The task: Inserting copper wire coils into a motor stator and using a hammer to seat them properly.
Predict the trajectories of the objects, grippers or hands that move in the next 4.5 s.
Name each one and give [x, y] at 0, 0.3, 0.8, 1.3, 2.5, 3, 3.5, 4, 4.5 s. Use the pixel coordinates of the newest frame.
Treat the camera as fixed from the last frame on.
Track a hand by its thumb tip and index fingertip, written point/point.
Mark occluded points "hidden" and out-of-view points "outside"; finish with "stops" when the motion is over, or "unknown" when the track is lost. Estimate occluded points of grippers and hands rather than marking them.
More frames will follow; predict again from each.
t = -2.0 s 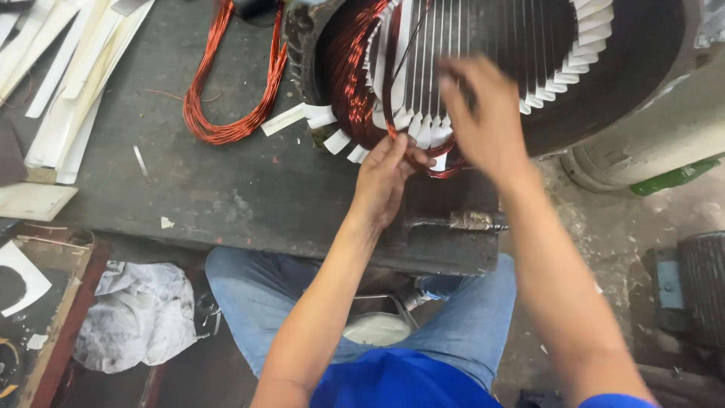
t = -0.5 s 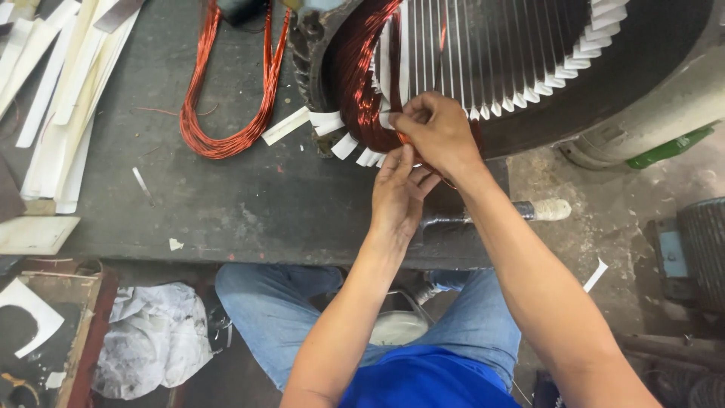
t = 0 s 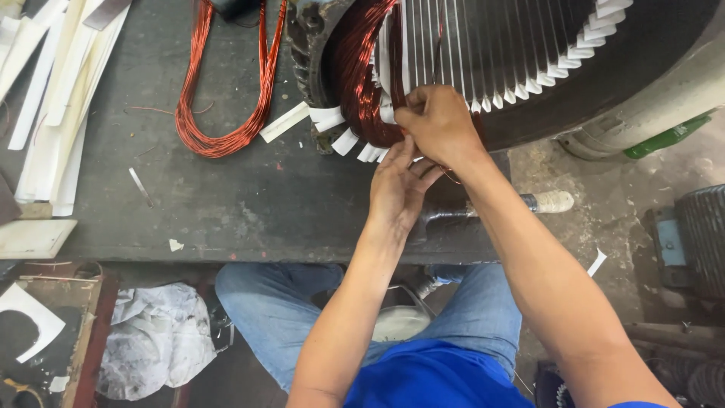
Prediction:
copper wire coil: [403, 131] [399, 128] [404, 128] [395, 118] [399, 130] [440, 141] [446, 136] [431, 144] [425, 151]
left hand: [406, 136]/[416, 144] [402, 144]/[412, 152] [407, 142]/[418, 148] [395, 149]/[407, 154] [414, 150]/[415, 151] [386, 161]/[395, 147] [394, 139]/[410, 113] [395, 136]/[410, 115] [404, 151]/[409, 119]
right hand: [395, 120]/[402, 118] [390, 128]/[397, 124] [399, 119]/[405, 115] [389, 129]/[393, 123] [405, 123]/[408, 112] [392, 115]/[396, 112] [410, 140]/[411, 136] [435, 157]/[433, 147] [448, 164]/[443, 154]

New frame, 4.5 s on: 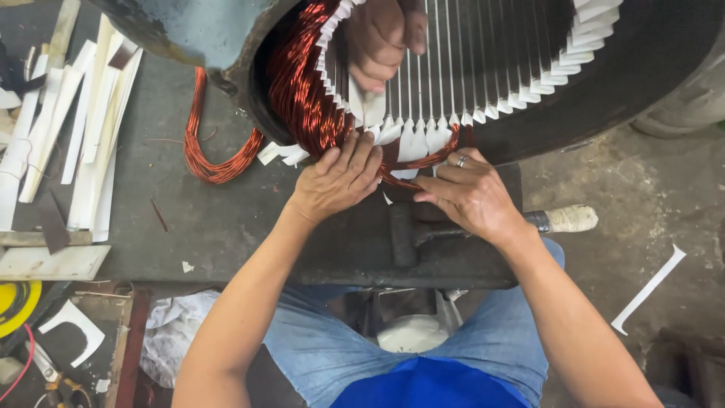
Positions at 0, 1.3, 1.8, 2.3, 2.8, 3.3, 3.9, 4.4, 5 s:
pair of white paper strips: [365, 100] [365, 100] [372, 63] [450, 87] [409, 272] [353, 204] stops
left hand: [381, 179]/[382, 147] [389, 182]/[377, 149] [387, 183]/[379, 149] [386, 179]/[375, 151] [388, 181]/[374, 151] [403, 184]/[375, 149] [389, 178]/[376, 148] [384, 173]/[375, 147] [383, 180]/[375, 149]
right hand: [417, 199]/[416, 185] [384, 88]/[382, 113] [373, 89]/[393, 107] [465, 136]/[471, 158] [499, 302]/[489, 297] [474, 192]/[484, 181] [410, 195]/[416, 188] [412, 191]/[419, 183] [402, 193]/[411, 185]

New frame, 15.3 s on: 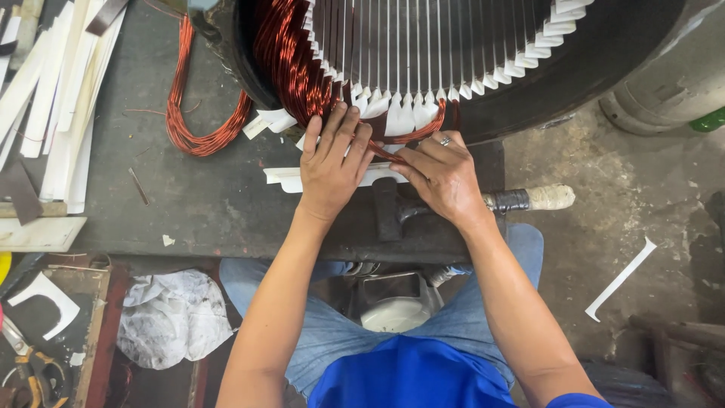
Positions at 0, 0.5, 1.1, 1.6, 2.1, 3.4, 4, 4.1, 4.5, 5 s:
copper wire coil: [390, 156] [390, 154] [388, 157] [390, 153] [388, 158] [402, 141] [402, 141] [403, 137] [410, 139] [412, 139]
left hand: [378, 150]/[368, 123] [378, 147]/[368, 127] [375, 148]/[367, 130] [376, 138]/[365, 124] [375, 146]/[368, 131] [403, 157]/[376, 141] [402, 147]/[378, 125] [403, 149]/[380, 126] [405, 147]/[378, 132] [407, 143]/[378, 127]
right hand: [391, 165]/[398, 155] [393, 167]/[397, 156] [392, 167]/[399, 160] [391, 162]/[399, 155] [393, 167]/[399, 162] [406, 157]/[427, 146] [405, 143]/[422, 142] [407, 145]/[422, 140] [420, 143]/[430, 135] [409, 138]/[438, 141]

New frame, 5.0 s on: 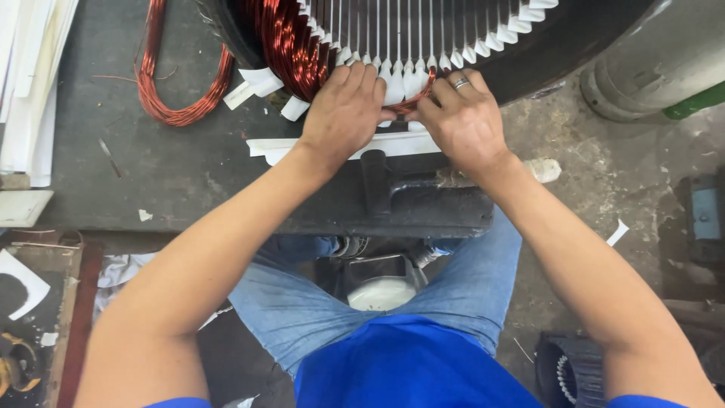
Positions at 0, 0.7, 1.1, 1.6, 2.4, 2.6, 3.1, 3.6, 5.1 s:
copper wire coil: [402, 109] [415, 102] [416, 102] [416, 98] [422, 94] [423, 92] [430, 89] [433, 86] hidden
black rubber mallet with taped handle: [455, 178] [490, 222] [496, 180] [472, 174] [397, 204] [461, 163] [360, 164] [400, 157] [408, 159]
left hand: [398, 114]/[367, 96] [420, 115]/[409, 56] [428, 116]/[409, 50] [425, 113]/[411, 51] [419, 144]/[418, 98] [421, 141]/[428, 82] [413, 139]/[425, 90] [405, 136]/[413, 104] [396, 142]/[402, 114]
right hand: [400, 107]/[429, 110] [468, 226]/[481, 214] [485, 191]/[483, 159] [465, 165]/[471, 124] [418, 155]/[428, 126] [451, 162]/[464, 131] [361, 143]/[367, 107] [401, 147]/[416, 101] [404, 158]/[430, 114]

